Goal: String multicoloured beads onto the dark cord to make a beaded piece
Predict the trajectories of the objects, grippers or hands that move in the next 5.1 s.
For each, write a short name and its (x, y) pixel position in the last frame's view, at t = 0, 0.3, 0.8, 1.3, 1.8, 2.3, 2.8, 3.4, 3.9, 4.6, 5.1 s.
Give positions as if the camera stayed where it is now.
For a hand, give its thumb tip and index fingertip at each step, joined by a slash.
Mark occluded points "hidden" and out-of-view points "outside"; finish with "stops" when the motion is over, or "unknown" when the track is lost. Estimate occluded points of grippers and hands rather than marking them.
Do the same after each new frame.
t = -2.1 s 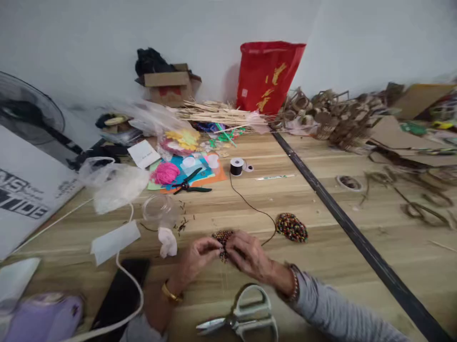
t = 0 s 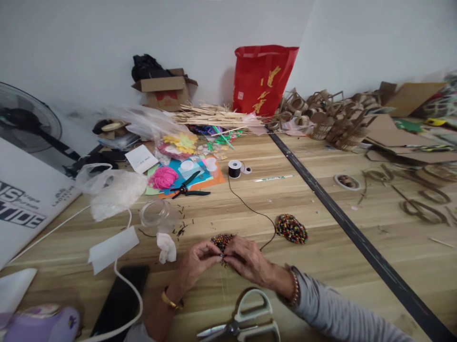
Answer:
right hand: (225, 260)/(225, 259) (225, 260)/(225, 259) (229, 262)/(233, 267) (225, 260)/(225, 261) (227, 257)/(227, 261) stops

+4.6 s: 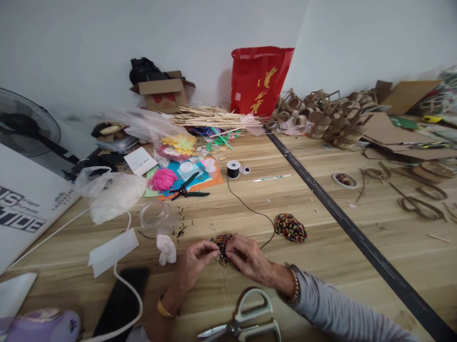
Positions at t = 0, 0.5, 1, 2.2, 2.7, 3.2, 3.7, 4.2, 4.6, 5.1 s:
left hand: (218, 252)/(218, 252) (220, 253)/(218, 252) (220, 254)/(218, 254) (221, 259)/(220, 257) (223, 259)/(219, 258) (220, 256)/(220, 260) (221, 256)/(218, 261) (223, 258)/(219, 263) (220, 254)/(218, 258) (210, 252)/(214, 254)
right hand: (227, 253)/(227, 258) (229, 253)/(228, 258) (228, 255)/(228, 261) (228, 257)/(227, 262) (227, 258)/(226, 262) (225, 262)/(225, 260) (228, 266)/(229, 266) (225, 262)/(225, 264) (227, 257)/(226, 261) (228, 252)/(228, 257)

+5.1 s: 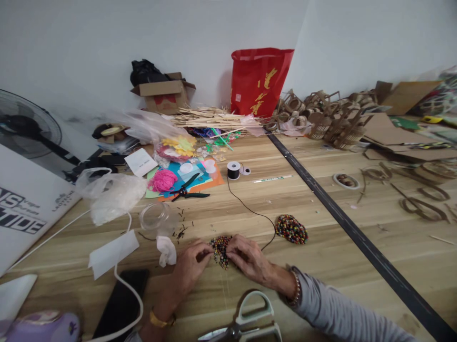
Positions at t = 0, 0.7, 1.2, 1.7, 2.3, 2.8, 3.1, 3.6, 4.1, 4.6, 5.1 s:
dark cord with threaded beads: (227, 256) (233, 257) (241, 256) (234, 262) (233, 267) stops
left hand: (211, 254)/(215, 256) (214, 254)/(217, 257) (215, 253)/(217, 254) (220, 257)/(220, 255) (221, 260)/(220, 258) stops
right hand: (228, 254)/(229, 259) (229, 247)/(230, 251) (236, 239)/(237, 244) (229, 250)/(231, 255) (226, 256)/(229, 262) (226, 258)/(229, 263) (226, 258)/(229, 263) (225, 259)/(228, 263) (224, 259)/(228, 264) stops

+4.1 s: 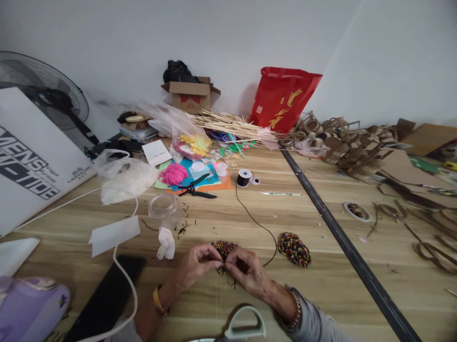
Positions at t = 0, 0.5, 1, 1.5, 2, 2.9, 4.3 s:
left hand: (222, 265)/(220, 262) (222, 265)/(219, 262) (222, 266)/(220, 264) (223, 269)/(220, 267) (222, 264)/(218, 267) (224, 264)/(221, 267) (212, 260)/(216, 266)
right hand: (225, 264)/(228, 270) (225, 264)/(226, 269) (224, 266)/(226, 270) (222, 270)/(225, 270) (224, 277)/(231, 281) (224, 265)/(225, 270) (227, 259)/(228, 264)

